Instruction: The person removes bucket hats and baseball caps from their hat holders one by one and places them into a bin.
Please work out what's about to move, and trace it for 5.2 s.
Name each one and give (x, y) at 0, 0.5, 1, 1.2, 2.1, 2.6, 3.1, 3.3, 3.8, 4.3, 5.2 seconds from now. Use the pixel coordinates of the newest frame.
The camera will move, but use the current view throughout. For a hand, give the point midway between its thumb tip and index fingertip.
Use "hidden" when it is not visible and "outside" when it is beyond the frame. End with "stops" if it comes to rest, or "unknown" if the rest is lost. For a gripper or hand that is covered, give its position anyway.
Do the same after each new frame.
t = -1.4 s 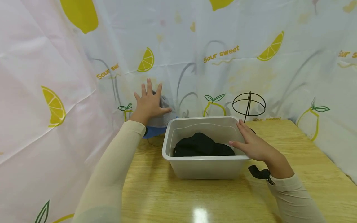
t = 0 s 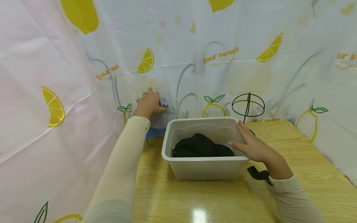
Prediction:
grey bucket hat: (162, 113) (162, 114) (162, 114) (162, 113) (161, 109) (161, 107) (163, 105) (165, 104) (170, 103) (174, 104) (185, 110)
left hand: (159, 103) (158, 102) (156, 106) (156, 106) (153, 98) (153, 94) (156, 91) (158, 90) (164, 88) (168, 87) (180, 93)

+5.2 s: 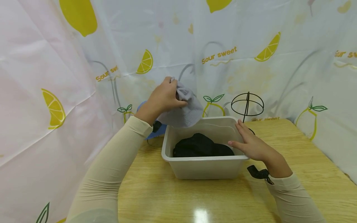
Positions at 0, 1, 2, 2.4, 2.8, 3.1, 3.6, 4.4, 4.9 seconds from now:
grey bucket hat: (184, 110) (191, 117) (199, 127) (202, 130) (203, 132) (203, 133) (200, 137) (201, 142) (205, 140)
left hand: (178, 94) (189, 101) (198, 110) (202, 114) (203, 117) (203, 117) (202, 119) (206, 123) (206, 123)

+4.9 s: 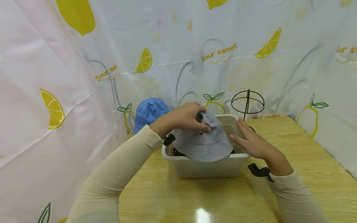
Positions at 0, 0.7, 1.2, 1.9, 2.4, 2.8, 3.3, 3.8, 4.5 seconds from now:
grey bucket hat: (205, 139) (206, 136) (207, 140) (208, 143) (210, 143) (207, 142) (209, 143) (211, 143) (212, 144)
left hand: (206, 122) (204, 122) (204, 127) (208, 129) (208, 129) (201, 132) (204, 139) (205, 142) (204, 146)

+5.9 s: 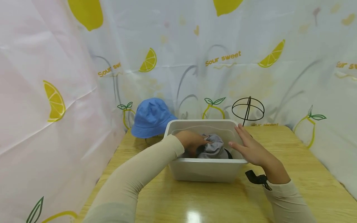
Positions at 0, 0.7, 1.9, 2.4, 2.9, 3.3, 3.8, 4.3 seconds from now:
grey bucket hat: (213, 148) (212, 148) (203, 145) stops
blue bucket hat: (152, 118) (152, 118) (152, 118) (152, 118) (152, 118) (160, 119) stops
left hand: (202, 151) (202, 150) (185, 119) (172, 111) (164, 107) (161, 105) (160, 107) (158, 105)

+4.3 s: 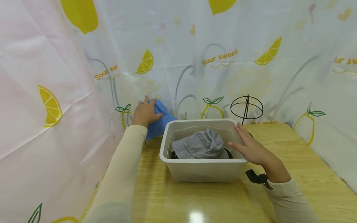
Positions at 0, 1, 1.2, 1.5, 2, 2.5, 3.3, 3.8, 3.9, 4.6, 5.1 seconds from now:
blue bucket hat: (158, 121) (160, 117) (159, 116) (159, 114) (162, 113) (163, 111) (160, 112) (157, 101) (157, 99) (160, 95) (167, 92)
left hand: (156, 106) (152, 100) (152, 98) (151, 96) (154, 95) (155, 96) (152, 96) (145, 84) (145, 83) (149, 76) (157, 72)

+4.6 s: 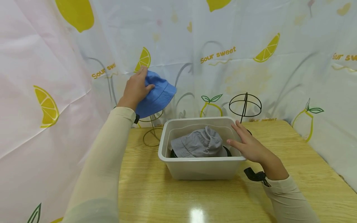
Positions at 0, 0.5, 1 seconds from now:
blue bucket hat: (156, 95) (162, 92) hidden
left hand: (147, 75) (154, 71) unknown

